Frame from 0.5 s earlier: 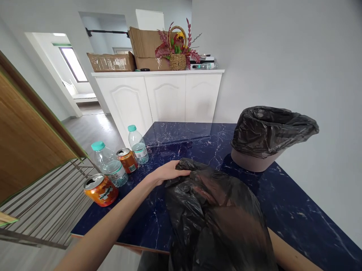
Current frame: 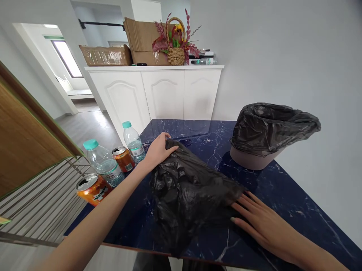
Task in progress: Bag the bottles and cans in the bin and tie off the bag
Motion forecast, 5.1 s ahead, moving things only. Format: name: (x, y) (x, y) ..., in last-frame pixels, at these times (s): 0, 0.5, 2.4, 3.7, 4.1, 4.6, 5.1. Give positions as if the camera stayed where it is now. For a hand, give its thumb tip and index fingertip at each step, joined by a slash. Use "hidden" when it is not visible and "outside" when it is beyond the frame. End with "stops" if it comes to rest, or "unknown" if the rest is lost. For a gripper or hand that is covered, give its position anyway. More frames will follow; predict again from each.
spare black plastic bag: (189, 192) (185, 198) (195, 207) (221, 210) (210, 205) (206, 206) (200, 221)
left hand: (179, 148)/(172, 139) (185, 188)/(188, 163) outside/(154, 224) (184, 209)/(194, 190) (172, 207)/(185, 191) (163, 205)/(158, 199) (149, 211)/(143, 199)
right hand: (235, 221)/(224, 203) (203, 179)/(198, 165) outside/(156, 236) (182, 205)/(185, 184) (227, 197)/(228, 180) (230, 197)/(232, 179) (183, 232)/(186, 196)

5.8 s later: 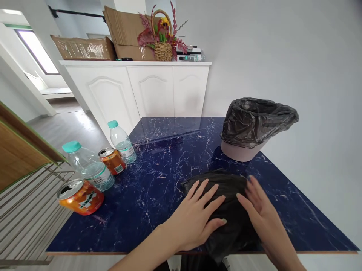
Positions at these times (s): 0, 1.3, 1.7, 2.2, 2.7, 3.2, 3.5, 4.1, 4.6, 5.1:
spare black plastic bag: (226, 211) (215, 221) (209, 231) (211, 225) (207, 221) (207, 217) (233, 201) (264, 190) (266, 188) (272, 187)
left hand: (225, 226)/(227, 198) (183, 221)/(191, 225) (180, 208)/(178, 206) (189, 200)/(190, 187) (179, 199)/(181, 187) (169, 198)/(168, 188) (168, 198)/(168, 189) (170, 199)/(171, 194) (170, 201)/(171, 196) (172, 204)/(172, 198)
right hand: (240, 191)/(252, 176) (227, 258)/(205, 243) unknown

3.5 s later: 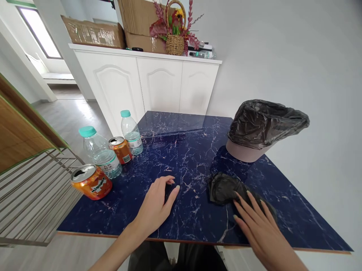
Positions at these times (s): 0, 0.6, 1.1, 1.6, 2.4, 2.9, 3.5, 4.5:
spare black plastic bag: (238, 196) (268, 188) (267, 187) (274, 186) (275, 184) (276, 181) (277, 181) (280, 183)
mauve plastic waste bin: (255, 139) (255, 139) (255, 139) (255, 139) (255, 139) (255, 139) (255, 139) (242, 137)
black bin liner: (264, 123) (264, 123) (264, 123) (264, 123) (264, 123) (264, 123) (264, 123) (247, 124)
left hand: (177, 188)/(175, 180) (179, 190)/(178, 185) (179, 191)/(178, 187) (180, 194)/(180, 189) (181, 200)/(182, 194) (182, 198)/(184, 193) (184, 194)/(185, 190) (182, 194)/(183, 191)
right hand: (237, 223)/(233, 200) (283, 190)/(273, 181) (266, 193)/(256, 185) (254, 196)/(246, 185) (255, 187)/(255, 177) (254, 183)/(256, 173) (256, 180)/(260, 169) (252, 122)/(252, 123)

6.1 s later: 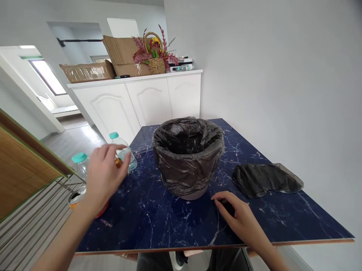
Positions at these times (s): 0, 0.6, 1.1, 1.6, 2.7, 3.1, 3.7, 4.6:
clear water bottle with teal cap: (124, 151) (124, 132) (171, 131) (165, 150) (165, 150) (165, 150) hidden hidden
clear water bottle with teal cap: (83, 167) (83, 167) (83, 167) (83, 167) (92, 180) hidden hidden hidden
orange soda can: (118, 163) (118, 163) (118, 163) (118, 163) (118, 163) (118, 163) (118, 163) (159, 126)
left hand: (130, 154)/(127, 149) (116, 121)/(109, 113) (166, 119)/(158, 105) (177, 134)/(173, 136) (93, 161)/(93, 159) (121, 95)/(114, 75) (126, 130)/(126, 127) (160, 126)/(151, 107)

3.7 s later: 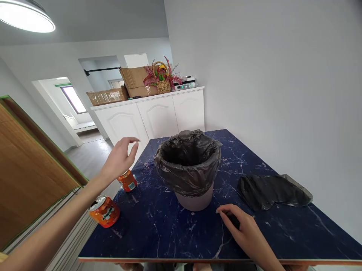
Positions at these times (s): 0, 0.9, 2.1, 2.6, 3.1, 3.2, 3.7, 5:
orange soda can: (127, 180) (165, 142) (189, 161) hidden hidden hidden hidden hidden
orange soda can: (105, 212) (105, 212) (118, 157) (186, 159) stops
left hand: (139, 145)/(139, 143) (166, 143)/(159, 128) (105, 148)/(110, 146) (158, 137)/(159, 132) (147, 180)/(144, 177) (147, 182)/(145, 178) stops

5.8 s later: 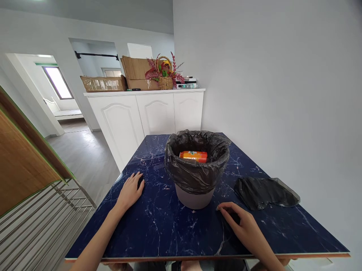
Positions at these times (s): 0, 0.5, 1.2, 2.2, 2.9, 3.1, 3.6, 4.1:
black bin liner: (197, 164) (197, 164) (196, 138) (66, 67) (96, 210) (100, 225) (126, 241) (111, 250)
left hand: (146, 181)/(145, 176) (163, 149)/(169, 167) (169, 97)/(165, 104) unknown
right hand: (221, 209)/(217, 209) (230, 146)/(226, 156) (230, 102)/(240, 106) outside (185, 156)/(194, 176) (198, 178)/(205, 197) (217, 195)/(216, 209) (204, 207)/(202, 227)

